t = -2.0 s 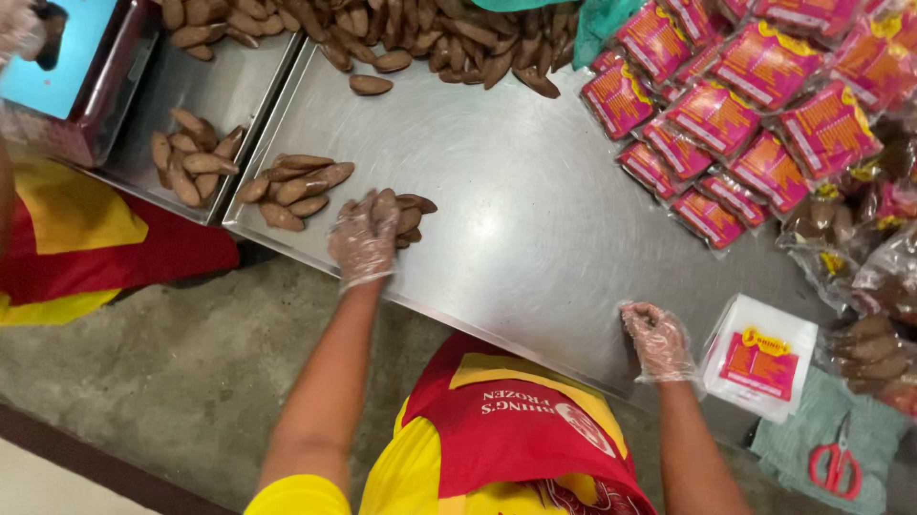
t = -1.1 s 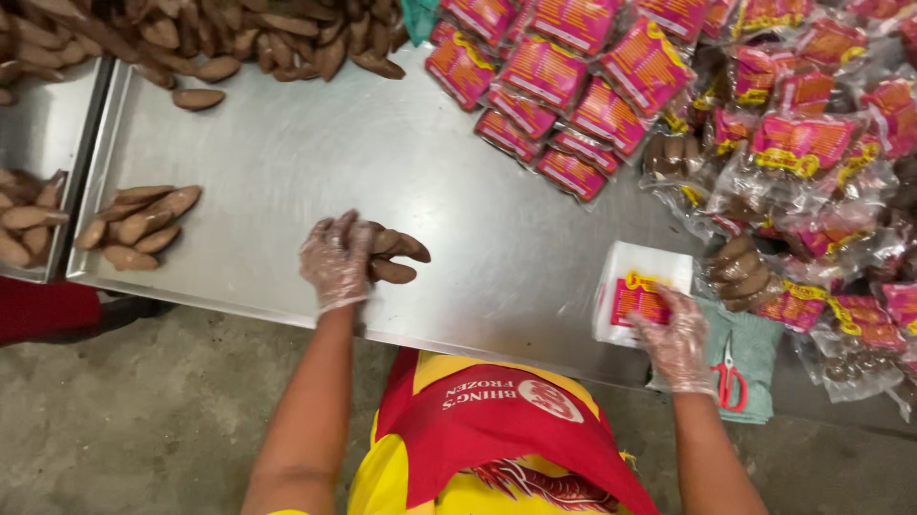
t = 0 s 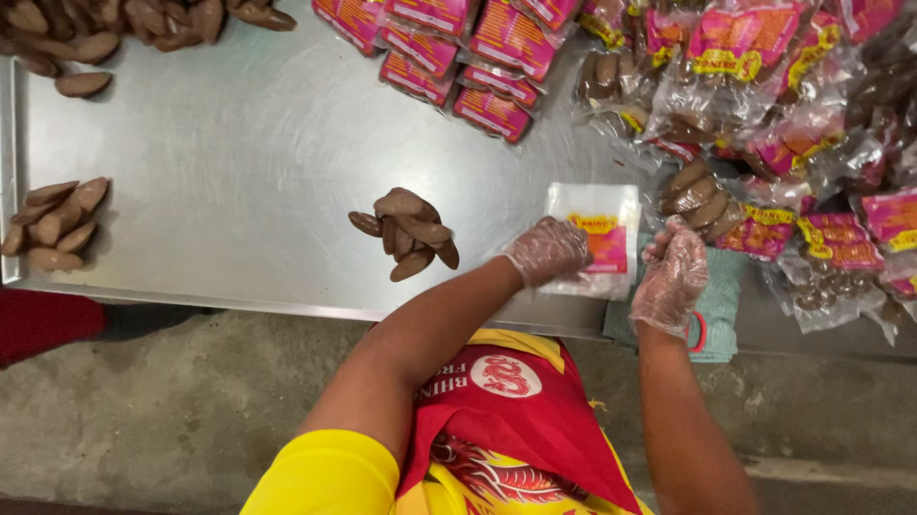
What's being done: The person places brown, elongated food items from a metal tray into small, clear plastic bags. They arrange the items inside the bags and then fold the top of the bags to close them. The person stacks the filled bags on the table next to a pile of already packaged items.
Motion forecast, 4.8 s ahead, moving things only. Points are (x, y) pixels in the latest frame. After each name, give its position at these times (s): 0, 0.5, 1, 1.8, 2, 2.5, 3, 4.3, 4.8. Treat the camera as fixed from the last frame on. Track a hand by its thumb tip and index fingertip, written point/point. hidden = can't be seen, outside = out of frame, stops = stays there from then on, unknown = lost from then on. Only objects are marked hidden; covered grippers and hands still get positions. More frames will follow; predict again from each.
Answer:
clear plastic bag with pink and yellow label: (593, 239) (589, 232) (584, 225) (510, 216) (501, 228) (420, 265) (408, 239) (487, 245) (497, 241)
left hand: (576, 279)/(572, 264) (572, 234)/(573, 237) (561, 219)/(560, 223) (447, 228)/(453, 206) (433, 277)/(442, 262) (398, 237)/(395, 209) (369, 252)/(374, 232) (346, 198)/(366, 182) (417, 319)/(431, 311)
right hand: (684, 239)/(677, 230) (578, 272)/(588, 277) (560, 264)/(570, 250) (544, 212)/(554, 212) (526, 222)/(532, 210) (422, 243)/(435, 246) (390, 243)/(401, 240) (469, 273)/(465, 251) (470, 269)/(468, 245)

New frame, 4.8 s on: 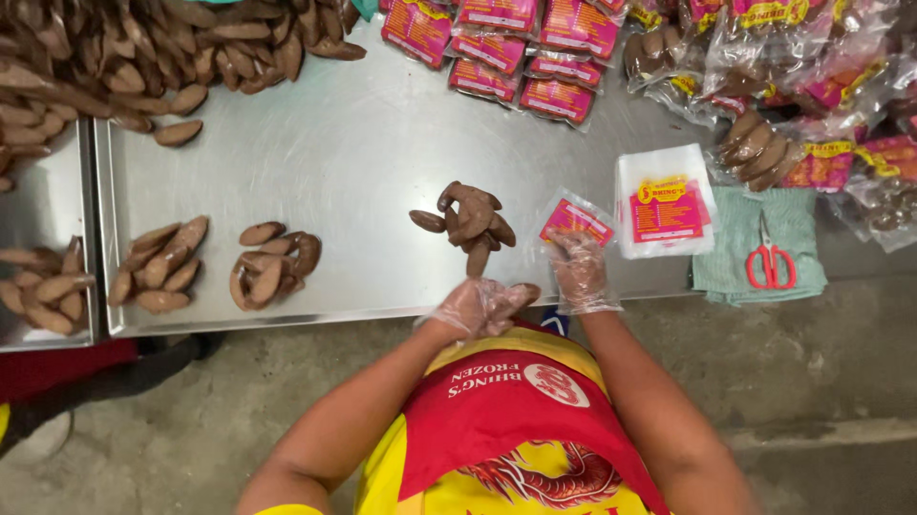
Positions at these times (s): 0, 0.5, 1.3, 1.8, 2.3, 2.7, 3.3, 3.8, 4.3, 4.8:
clear plastic bag with pink and yellow label: (576, 226) (561, 227) (560, 237) (558, 238) (557, 233) (557, 229) (554, 231) (554, 230) (552, 231) (557, 238)
left hand: (510, 310)/(521, 301) (522, 274)/(511, 273) (523, 261)/(518, 262) (526, 262)/(526, 250) (527, 246)/(529, 239) (480, 236)/(485, 229) (462, 226)/(469, 249) (514, 281)/(519, 287) (536, 262)/(535, 275) (475, 271)/(455, 243)
right hand: (553, 257)/(551, 232) (543, 263)/(531, 227) (535, 259)/(532, 249) (548, 268)/(538, 232) (556, 267)/(539, 235) (544, 260)/(547, 224) (543, 257)/(543, 229) (550, 256)/(543, 228) (541, 264)/(533, 248) (567, 271)/(557, 230)

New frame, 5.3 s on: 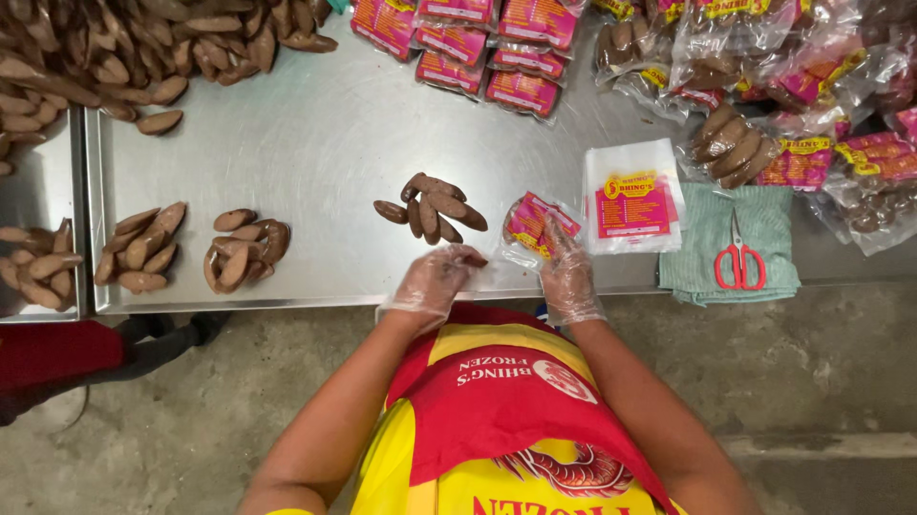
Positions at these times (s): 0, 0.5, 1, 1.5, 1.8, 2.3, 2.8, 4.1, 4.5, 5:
left hand: (467, 278)/(478, 265) (511, 287)/(508, 264) (520, 267)/(526, 269) (483, 263)/(494, 263) (457, 205)/(466, 200) (468, 224)/(478, 227) (470, 301)/(474, 274) (520, 253)/(528, 257) (532, 278)/(531, 271) (539, 279)/(532, 275)
right hand: (554, 262)/(550, 213) (546, 259)/(541, 214) (537, 282)/(519, 249) (541, 295)/(531, 256) (563, 259)/(556, 256) (559, 255)/(553, 249) (561, 259)/(553, 256) (515, 249)/(502, 235) (511, 248)/(498, 235) (513, 234)/(501, 226)

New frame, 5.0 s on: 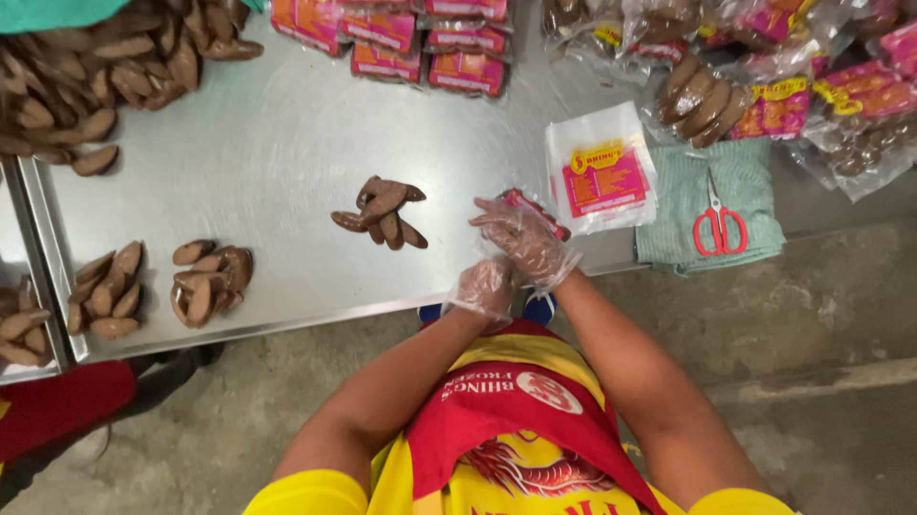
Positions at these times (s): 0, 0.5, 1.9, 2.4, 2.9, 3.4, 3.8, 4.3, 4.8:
left hand: (522, 272)/(515, 267) (399, 218)/(391, 205) (504, 244)/(513, 254) (367, 175)/(382, 194) (427, 284)/(423, 276) (503, 241)/(500, 237) (396, 223)/(392, 210) (440, 271)/(449, 257) (472, 268)/(475, 260)
right hand: (486, 233)/(474, 225) (490, 272)/(502, 223) (509, 261)/(529, 259) (514, 263)/(512, 224) (506, 246)/(525, 242) (512, 249)/(511, 238) (523, 256)/(517, 220) (533, 253)/(530, 208) (527, 264)/(536, 231)

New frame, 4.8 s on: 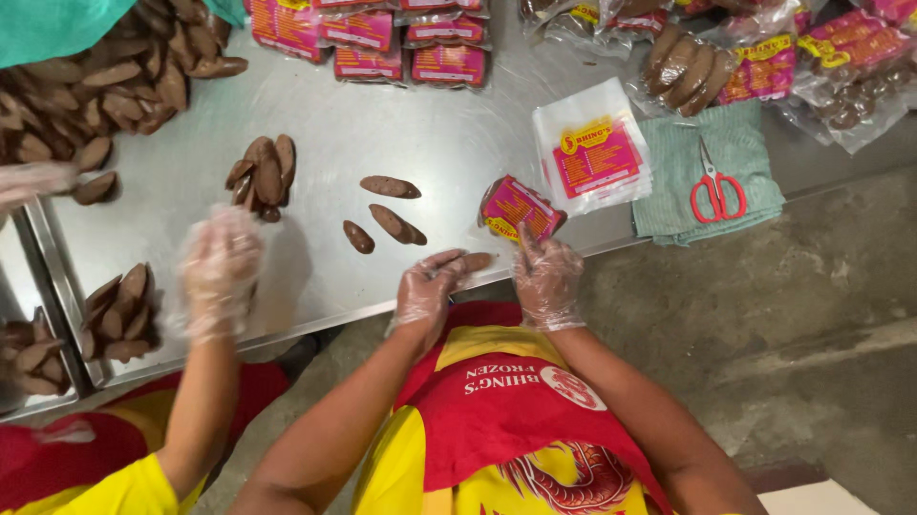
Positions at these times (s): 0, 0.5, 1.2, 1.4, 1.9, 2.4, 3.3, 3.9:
clear plastic bag with pink and yellow label: (519, 213) (525, 216) (522, 246) (524, 246) (520, 239) (526, 243) stops
short brown sausage slice: (358, 237) (358, 237) (328, 236) (329, 242) hidden hidden hidden hidden
left hand: (460, 266)/(463, 257) (522, 254)/(524, 261) (331, 238)/(336, 244) (322, 255)/(327, 249) (526, 279)/(529, 281) (415, 246)/(386, 252) (529, 288)/(532, 277) (497, 284)/(494, 270)
right hand: (517, 255)/(521, 221) (523, 259)/(519, 239) (532, 273)/(526, 262) (535, 273)/(527, 249) (533, 273)/(522, 260) (531, 275)/(527, 249) (535, 276)/(513, 262) (527, 278)/(517, 250)

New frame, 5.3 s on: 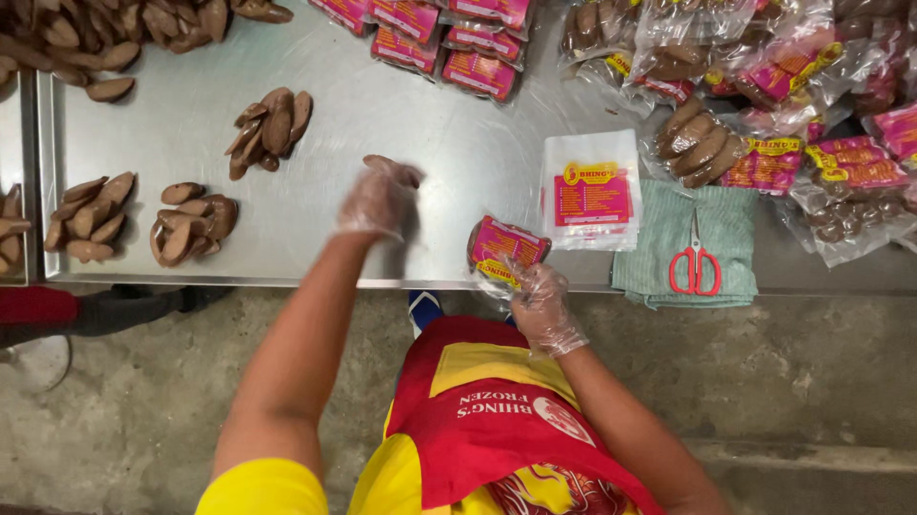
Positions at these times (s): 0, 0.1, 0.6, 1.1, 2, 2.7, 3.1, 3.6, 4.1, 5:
clear plastic bag with pink and yellow label: (506, 255) (506, 252) (504, 243) (506, 243) (517, 242) (510, 226) (535, 232) (523, 237) (480, 208) (488, 238)
long brown sausage slice: (393, 169) (394, 167) (430, 281) hidden hidden hidden hidden hidden hidden hidden
left hand: (399, 201)/(409, 190) (396, 179)/(411, 159) (423, 287)/(427, 297) (506, 271)/(515, 281) (482, 276)/(487, 243) (501, 252)/(504, 238) (505, 238)/(492, 197) (499, 194)/(509, 214) (470, 231)/(472, 228) (476, 257)/(479, 219)
right hand: (518, 293)/(501, 258) (521, 290)/(506, 252) (505, 282)/(506, 261) (507, 292)/(500, 268) (535, 289)/(524, 243) (540, 214)/(531, 185) (554, 208)/(518, 205) (563, 231)/(530, 207) (503, 229)/(507, 233) (486, 261)/(490, 226)

